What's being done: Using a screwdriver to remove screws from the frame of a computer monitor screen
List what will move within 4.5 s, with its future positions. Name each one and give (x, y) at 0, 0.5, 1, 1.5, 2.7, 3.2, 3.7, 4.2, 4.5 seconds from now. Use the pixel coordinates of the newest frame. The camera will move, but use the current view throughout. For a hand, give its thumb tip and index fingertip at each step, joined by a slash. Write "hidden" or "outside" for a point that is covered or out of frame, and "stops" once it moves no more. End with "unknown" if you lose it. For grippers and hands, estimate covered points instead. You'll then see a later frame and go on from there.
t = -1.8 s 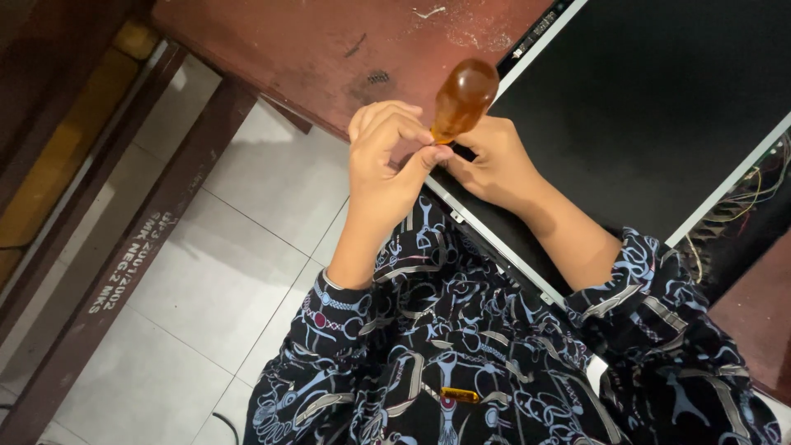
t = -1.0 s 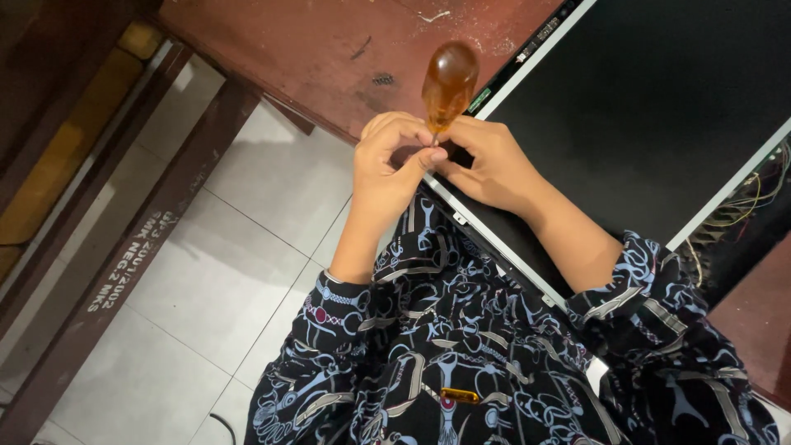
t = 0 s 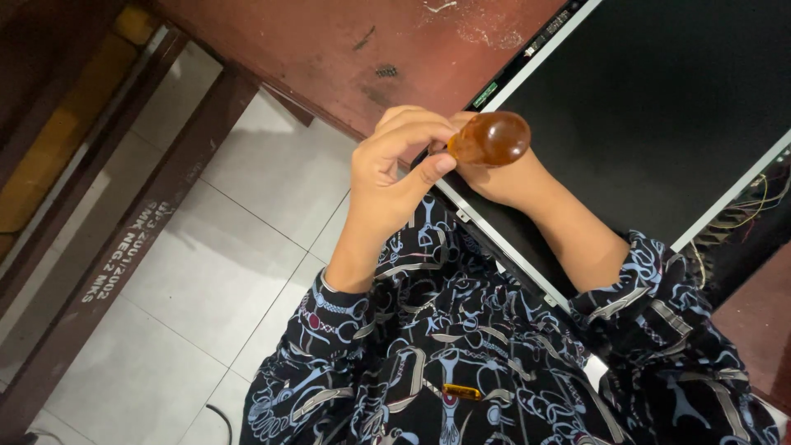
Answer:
screwdriver with amber handle: (462, 146) (452, 134) (455, 125) (461, 119) (454, 125) (463, 114) (477, 107) (536, 142) (572, 105)
left hand: (457, 155)/(457, 136) (452, 143)/(445, 140) (450, 144)/(441, 136) (452, 141)/(445, 133) (451, 147)/(445, 136) (451, 142)/(445, 133) (445, 140)/(448, 133) (406, 154)/(418, 140) (423, 162)/(427, 147)
right hand: (437, 147)/(437, 148) (437, 148)/(434, 148) (438, 140)/(444, 155) (437, 147)/(445, 150) (443, 140)/(441, 155) (438, 149)/(437, 147) (438, 144)/(435, 152) (437, 150)/(431, 152) (447, 133)/(442, 139)

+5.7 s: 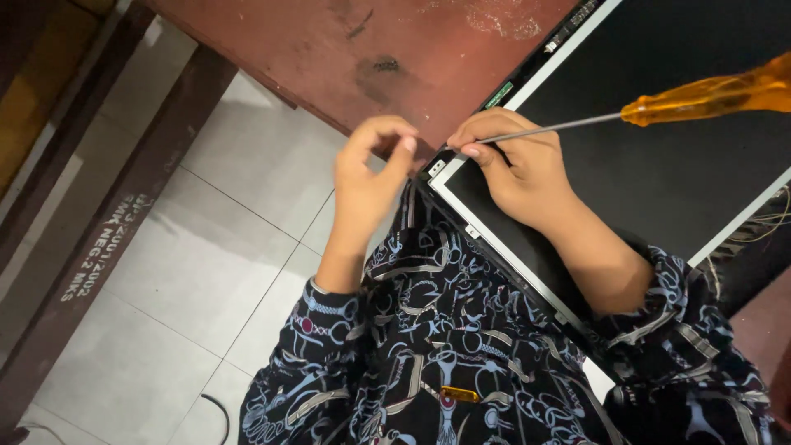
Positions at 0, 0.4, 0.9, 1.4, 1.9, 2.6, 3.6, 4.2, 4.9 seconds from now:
tiny dark screw: (414, 137) (376, 74) stops
left hand: (411, 140)/(413, 133) (367, 72)/(372, 68) (368, 79)/(371, 61) (367, 81)/(369, 53) (365, 83)/(370, 58) (369, 76)/(373, 56) (370, 71)/(373, 54) (364, 90)/(377, 62) (370, 90)/(370, 51)
right hand: (460, 140)/(458, 147) (472, 138)/(464, 150) (473, 147)/(466, 153) (471, 150)/(463, 154) (473, 150)/(463, 155) (472, 151)/(464, 156) (473, 150)/(464, 159) (473, 149)/(464, 158) (476, 267)/(474, 245)

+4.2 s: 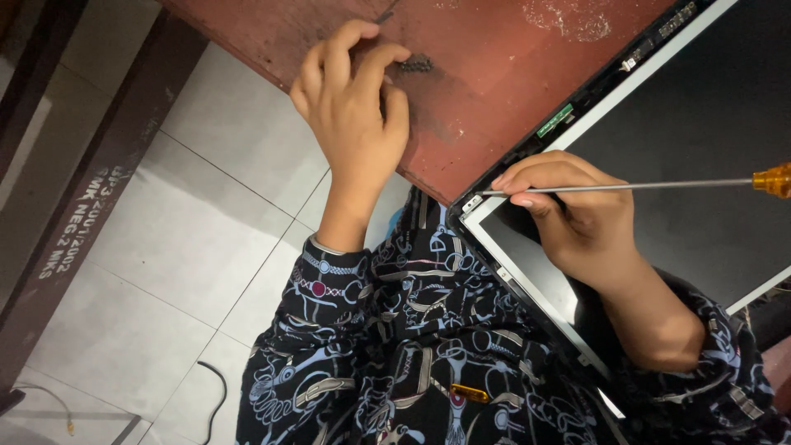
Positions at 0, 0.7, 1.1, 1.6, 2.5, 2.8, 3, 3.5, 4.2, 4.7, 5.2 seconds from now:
screwdriver with amber handle: (746, 182) hidden hidden (674, 441) (623, 367) (662, 410) (630, 381) (708, 382) (731, 292) (627, 190) (550, 157)
monitor screen with silver frame: (701, 171) (701, 171) (701, 171) (685, 174) (612, 189) (641, 200) (654, 202) (647, 189) (648, 136) (685, 303) (685, 303)
left hand: (385, 94)/(404, 61) (392, 93)/(396, 45) (394, 96)/(346, 19) (548, 146)/(542, 71) (537, 197)/(499, 156) (545, 185)/(523, 166) (535, 171)/(527, 174) (578, 258)/(575, 244) (556, 253)/(565, 256) (418, 212)/(429, 207) (550, 260)/(561, 201)
right hand: (526, 196)/(511, 199) (530, 349)/(526, 320) outside/(588, 408) (568, 331)/(555, 314) (549, 307)/(532, 283) (611, 323)/(593, 303) (604, 299)/(597, 278) (683, 297)/(668, 274) (600, 248)/(571, 232) (491, 200)/(500, 210) (493, 195)/(485, 196)

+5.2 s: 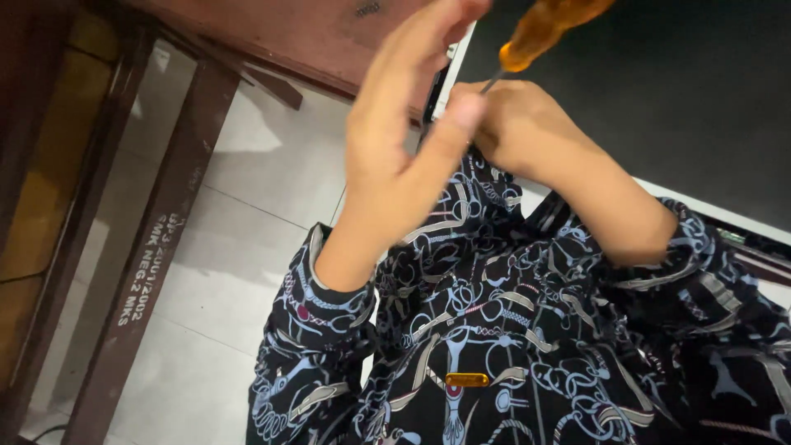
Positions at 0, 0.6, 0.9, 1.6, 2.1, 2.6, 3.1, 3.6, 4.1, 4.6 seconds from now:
screwdriver with amber handle: (519, 53) (457, 77) (449, 72) (442, 78) (430, 92) (436, 93) (436, 93) (436, 100) (429, 93) (432, 100)
left hand: (473, 97)/(458, 13) (504, 72)/(420, 76) (451, 92)/(450, 68) (422, 96)/(421, 68) (428, 102)/(425, 85) (438, 106)/(430, 105) (436, 108)/(417, 95) (436, 109)/(414, 104) (427, 108)/(416, 86) (430, 112)/(419, 102)
right hand: (468, 117)/(462, 124) (460, 126)/(452, 123) (453, 127)/(448, 124) (426, 125)/(433, 118) (432, 126)/(424, 122) (432, 120)/(422, 132) (427, 127)/(428, 132) (435, 137)/(414, 120) (418, 127)/(411, 115) (423, 128)/(417, 126)

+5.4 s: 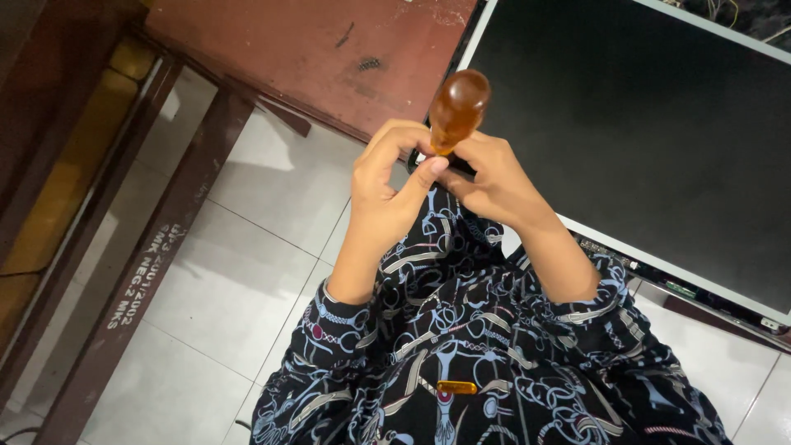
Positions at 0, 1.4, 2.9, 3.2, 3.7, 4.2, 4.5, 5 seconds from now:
screwdriver with amber handle: (442, 142) (452, 147) (510, 120) (516, 110) (475, 148) (507, 138) (522, 125) (527, 104)
left hand: (445, 156)/(437, 148) (448, 162)/(439, 155) (435, 176)/(423, 175) stops
right hand: (426, 168)/(429, 156) (438, 169)/(435, 173) (427, 169)/(424, 131) (433, 165)/(433, 111) (419, 176)/(415, 155) (430, 166)/(419, 160) stops

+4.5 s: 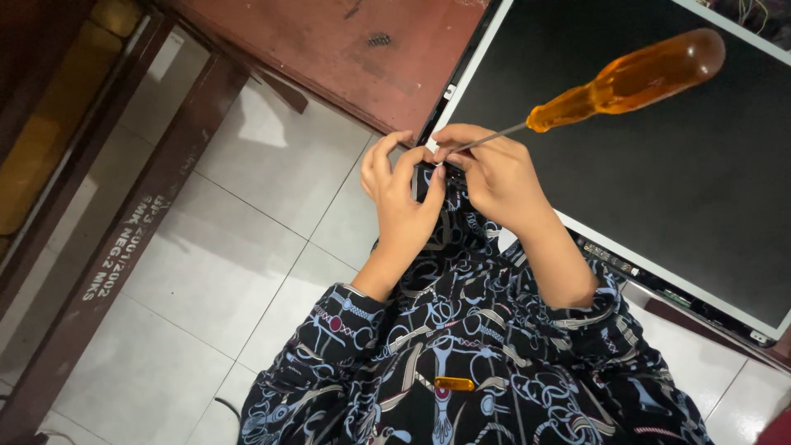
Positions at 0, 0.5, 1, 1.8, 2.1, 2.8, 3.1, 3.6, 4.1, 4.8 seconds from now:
screwdriver with amber handle: (545, 116) (553, 95) (543, 110) (679, 109) (667, 119) (629, 123) (631, 126) (627, 121) (625, 125) (621, 126)
tiny dark screw: (439, 162) (437, 163) (437, 161) (402, 112) (395, 102) (349, 49) (355, 50) stops
left hand: (442, 168)/(432, 163) (442, 167)/(431, 163) (442, 167)/(432, 163) (398, 115)/(403, 110) (394, 103)/(396, 97) (335, 59)/(346, 51) (341, 70)/(346, 60) (337, 60)/(349, 30) (345, 60)/(352, 28) (339, 57)/(346, 25)
right hand: (447, 153)/(433, 141) (446, 154)/(436, 144) (443, 156)/(436, 146) (498, 118)/(503, 114) (491, 135)/(499, 128) (469, 154)/(475, 150) (472, 156)/(476, 154) (470, 157)/(472, 152) (466, 161)/(472, 154) (464, 161)/(466, 157)

